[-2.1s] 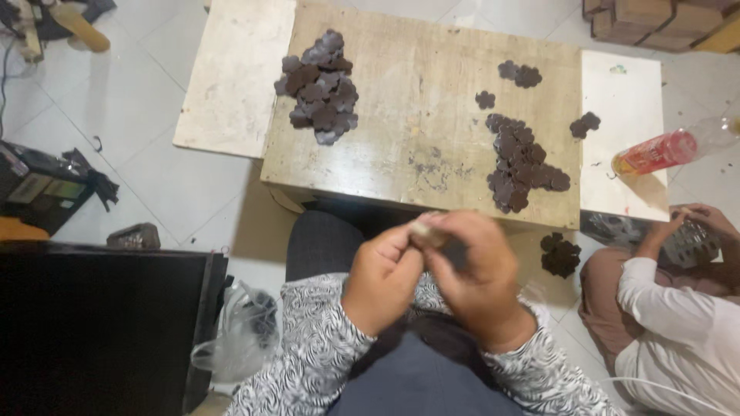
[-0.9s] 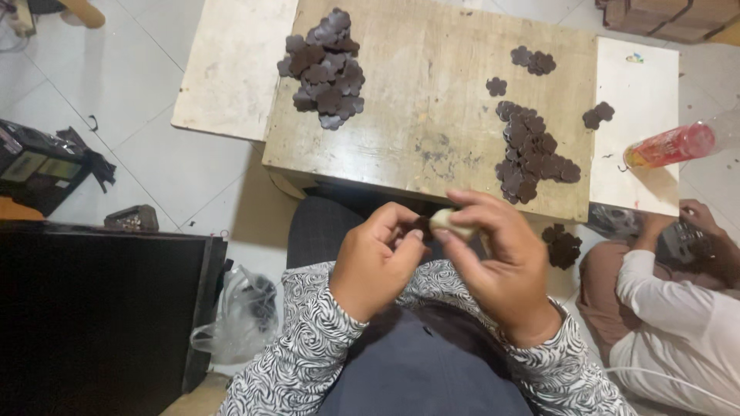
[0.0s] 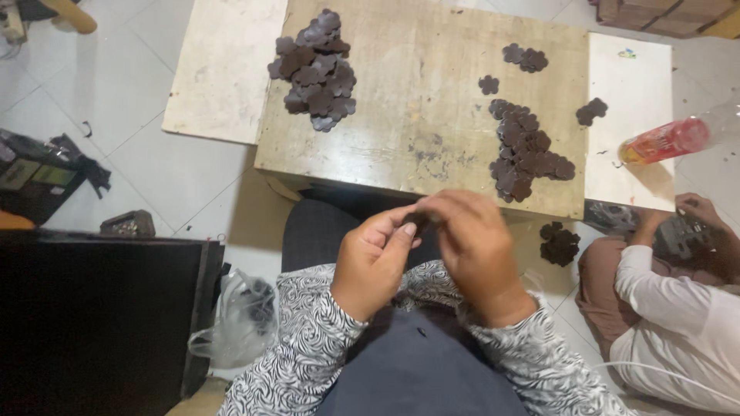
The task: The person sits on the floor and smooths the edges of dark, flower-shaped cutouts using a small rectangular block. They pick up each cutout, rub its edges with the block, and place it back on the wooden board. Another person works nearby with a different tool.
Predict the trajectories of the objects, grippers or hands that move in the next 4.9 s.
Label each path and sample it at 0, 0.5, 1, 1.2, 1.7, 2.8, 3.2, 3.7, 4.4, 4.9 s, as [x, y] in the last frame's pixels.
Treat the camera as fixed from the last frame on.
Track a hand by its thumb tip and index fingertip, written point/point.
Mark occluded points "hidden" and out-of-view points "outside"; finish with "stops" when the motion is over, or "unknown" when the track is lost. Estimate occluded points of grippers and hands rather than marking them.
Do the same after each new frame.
small pale rectangular block: [443, 220] [444, 216] [425, 228] [411, 232] hidden [445, 217] [428, 205] [425, 215] [442, 212] [420, 217]
left hand: [412, 226]/[423, 208] [402, 226]/[419, 209] [398, 223]/[418, 205] [407, 231]/[426, 210] [386, 217]/[412, 206] [388, 221]/[407, 204] [393, 229]/[409, 212] [397, 227]/[413, 207] [391, 218]/[408, 199] [407, 218]/[426, 203]
right hand: [436, 216]/[427, 198] [445, 219]/[445, 205] [429, 232]/[429, 217] [423, 228]/[421, 212] [403, 251]/[401, 235] [435, 227]/[434, 212] [436, 215]/[430, 198] [434, 226]/[434, 212] [441, 230]/[441, 218] [430, 231]/[431, 221]

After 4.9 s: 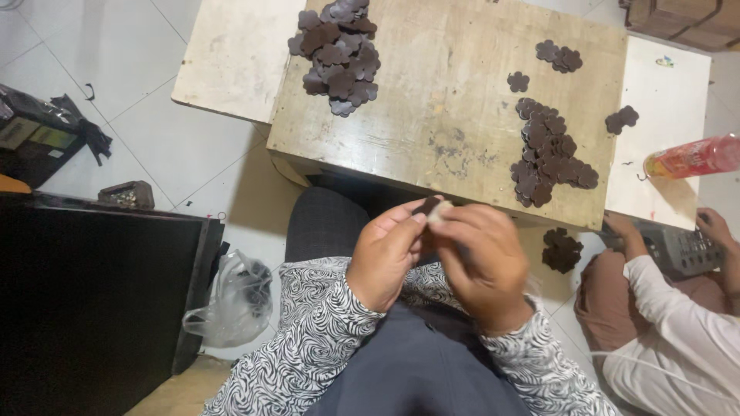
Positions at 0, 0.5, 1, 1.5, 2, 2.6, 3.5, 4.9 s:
small pale rectangular block: [438, 214] [454, 199] [467, 215] [457, 220] [423, 206] [452, 210] [449, 206] [440, 226]
dark brown flower cutout: [425, 208] [438, 226] [431, 224] [427, 213] [420, 229] [416, 218] [411, 217] [385, 216]
left hand: [422, 212]/[443, 198] [422, 227]/[442, 213] [423, 225]/[432, 214] [429, 220]/[441, 203] [421, 232]/[435, 218] [412, 230]/[425, 217] [398, 218]/[417, 209] [383, 214]/[385, 207]
right hand: [447, 229]/[450, 218] [456, 213]/[454, 201] [461, 218]/[467, 195] [452, 220]/[451, 204] [435, 223]/[426, 206] [456, 210]/[451, 194] [453, 216]/[452, 202] [445, 225]/[440, 219]

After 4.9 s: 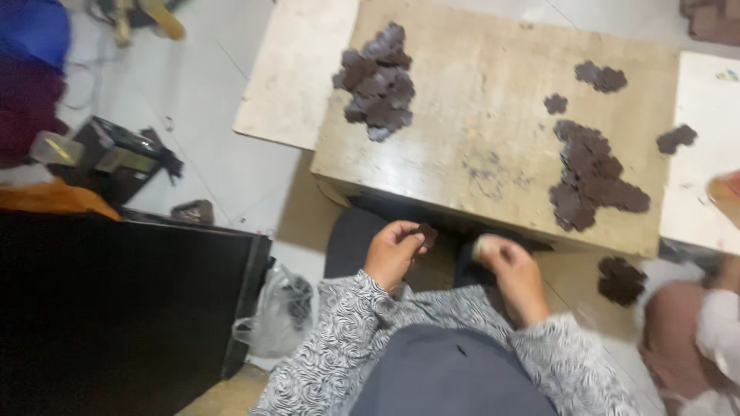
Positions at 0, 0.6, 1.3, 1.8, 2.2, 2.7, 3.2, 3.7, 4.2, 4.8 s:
small pale rectangular block: [481, 248] [466, 248] [500, 261] [525, 274] [513, 259] [501, 247] [460, 215] [438, 221] [476, 227] [454, 244]
dark brown flower cutout: hidden hidden hidden hidden [534, 194] [494, 195] [483, 208] [468, 225] [449, 247] [443, 234]
left hand: [422, 234]/[424, 228] [383, 128]/[349, 112] [532, 184]/[517, 160] [573, 230]/[562, 164] [535, 206]/[531, 178] [487, 197]/[481, 191] [457, 237]/[469, 219] [434, 247]/[443, 213] [440, 254]/[435, 210] [429, 240]/[430, 207]
right hand: [487, 248]/[481, 241] [467, 245]/[462, 238] [518, 261]/[510, 255] [546, 277]/[535, 266] [533, 260]/[523, 250] [519, 243]/[509, 235] [479, 244]/[470, 222] [445, 247]/[442, 228] [477, 238]/[477, 224] [460, 265]/[462, 251]

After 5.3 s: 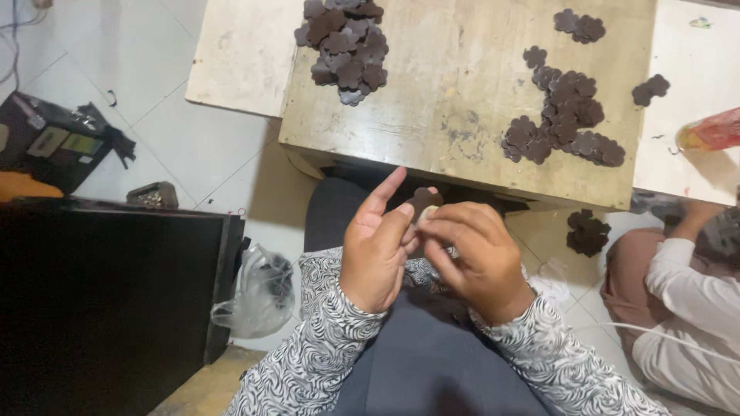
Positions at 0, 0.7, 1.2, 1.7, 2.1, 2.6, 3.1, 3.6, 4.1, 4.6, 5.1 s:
small pale rectangular block: [428, 215] [435, 201] [417, 212] [437, 194] [449, 197] [435, 216] [430, 203] [439, 198] [428, 211] [412, 218] [430, 205]
dark brown flower cutout: [423, 202] [419, 210] [419, 216] [418, 222] [402, 206] [411, 213] [410, 220] [413, 222] [408, 211] [410, 203] [406, 213]
left hand: [405, 207]/[402, 173] [414, 225]/[406, 171] [416, 238]/[405, 180] [409, 234]/[395, 179] [397, 221]/[384, 174] [407, 222]/[397, 174] [405, 229]/[416, 195] [407, 232]/[418, 197] [404, 217]/[418, 187] [394, 206]/[408, 178] [392, 208]/[401, 181]
right hand: [434, 233]/[434, 217] [435, 224]/[441, 208] [425, 228]/[423, 213] [436, 216]/[432, 200] [447, 215]/[445, 200] [434, 222]/[432, 208] [437, 218]/[435, 204] [445, 209]/[442, 198] [437, 224]/[435, 209] [416, 231]/[417, 216] [430, 222]/[433, 206]

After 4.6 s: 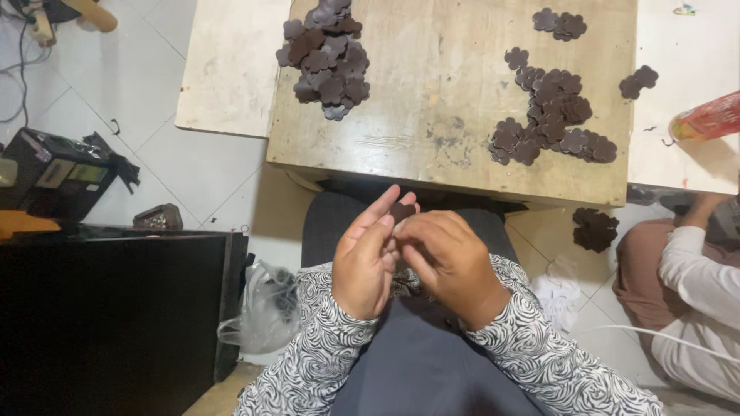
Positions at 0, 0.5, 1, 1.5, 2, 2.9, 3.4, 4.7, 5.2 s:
small pale rectangular block: [401, 228] [418, 214] [413, 222] [407, 230] [438, 235] [450, 213] [436, 226] [462, 213] [427, 189]
dark brown flower cutout: [401, 213] [398, 223] [408, 230] [402, 217] [410, 230] [409, 219] [329, 113] hidden hidden
dark brown flower cutout: hidden hidden hidden hidden hidden hidden hidden [454, 159] [443, 178]
left hand: [385, 217]/[398, 187] [383, 219]/[392, 191] [392, 227]/[387, 189] [388, 219]/[380, 181] [413, 242]/[381, 182] [402, 227]/[407, 219] [331, 124]/[328, 118] [451, 152]/[447, 143] [426, 203]/[442, 188]
right hand: [407, 241]/[406, 226] [421, 230]/[421, 215] [430, 219]/[428, 205] [419, 245]/[419, 230] [428, 236]/[430, 216] [450, 219]/[453, 207] [433, 227]/[433, 221] [472, 219]/[471, 211] [444, 208]/[444, 196]

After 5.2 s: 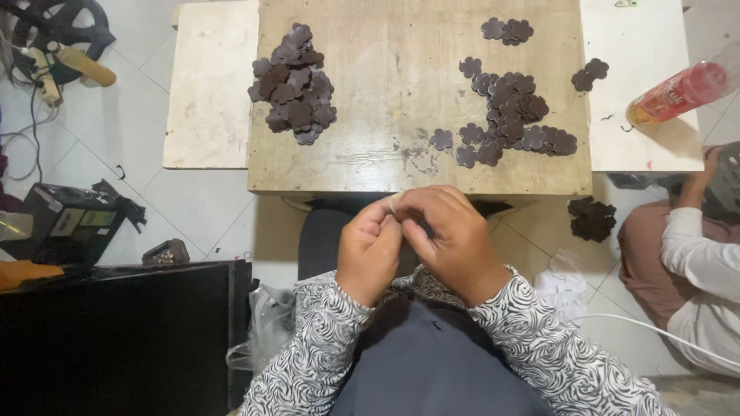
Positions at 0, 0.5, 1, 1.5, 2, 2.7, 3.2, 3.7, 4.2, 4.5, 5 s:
small pale rectangular block: [395, 200] [403, 203] [412, 205] [387, 222] [405, 208] [423, 201] [404, 224] [419, 238] [434, 208] [416, 204] [429, 203]
dark brown flower cutout: [420, 187] [399, 216] [390, 213] [390, 208] [387, 212] [402, 225] [393, 218] [405, 237] [405, 218] [405, 227] [408, 230]
left hand: [401, 213]/[416, 198] [394, 228]/[403, 198] [380, 222]/[393, 194] [377, 220]/[389, 193] [378, 222]/[391, 197] [389, 229]/[404, 212] [384, 227]/[401, 203] [395, 241]/[385, 199] [395, 229]/[407, 211] [393, 233]/[406, 212] [393, 235]/[405, 214]
right hand: [414, 216]/[411, 205] [416, 203]/[415, 184] [420, 215]/[427, 194] [400, 239]/[402, 220] [409, 225]/[412, 208] [422, 207]/[430, 186] [417, 233]/[420, 217] [418, 240]/[416, 218] [431, 213]/[440, 193] [421, 210]/[421, 192] [430, 204]/[432, 186]

